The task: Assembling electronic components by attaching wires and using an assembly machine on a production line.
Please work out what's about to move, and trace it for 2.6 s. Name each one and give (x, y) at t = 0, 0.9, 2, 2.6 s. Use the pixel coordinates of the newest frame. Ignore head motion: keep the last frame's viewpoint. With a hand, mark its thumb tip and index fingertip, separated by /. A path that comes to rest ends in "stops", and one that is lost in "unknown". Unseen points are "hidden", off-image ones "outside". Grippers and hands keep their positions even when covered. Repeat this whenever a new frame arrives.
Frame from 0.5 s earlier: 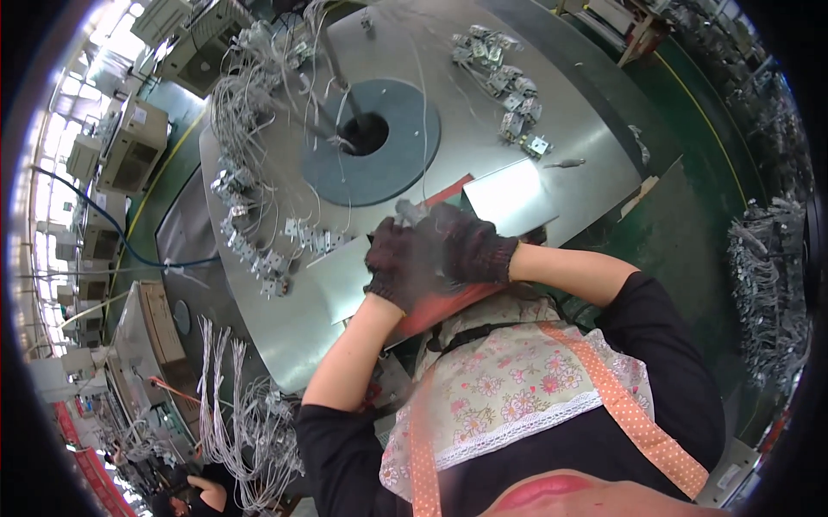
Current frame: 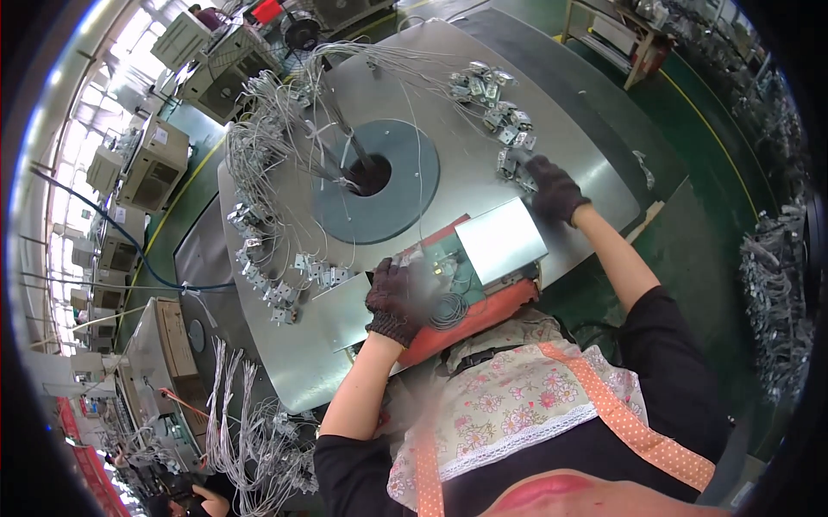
metal thermostat with thin wire: (516, 169) (584, 186) (507, 216) (513, 209)
right hand: (523, 192)/(522, 162) (581, 192)/(565, 181) (522, 208)/(482, 185) (510, 219)/(489, 186)

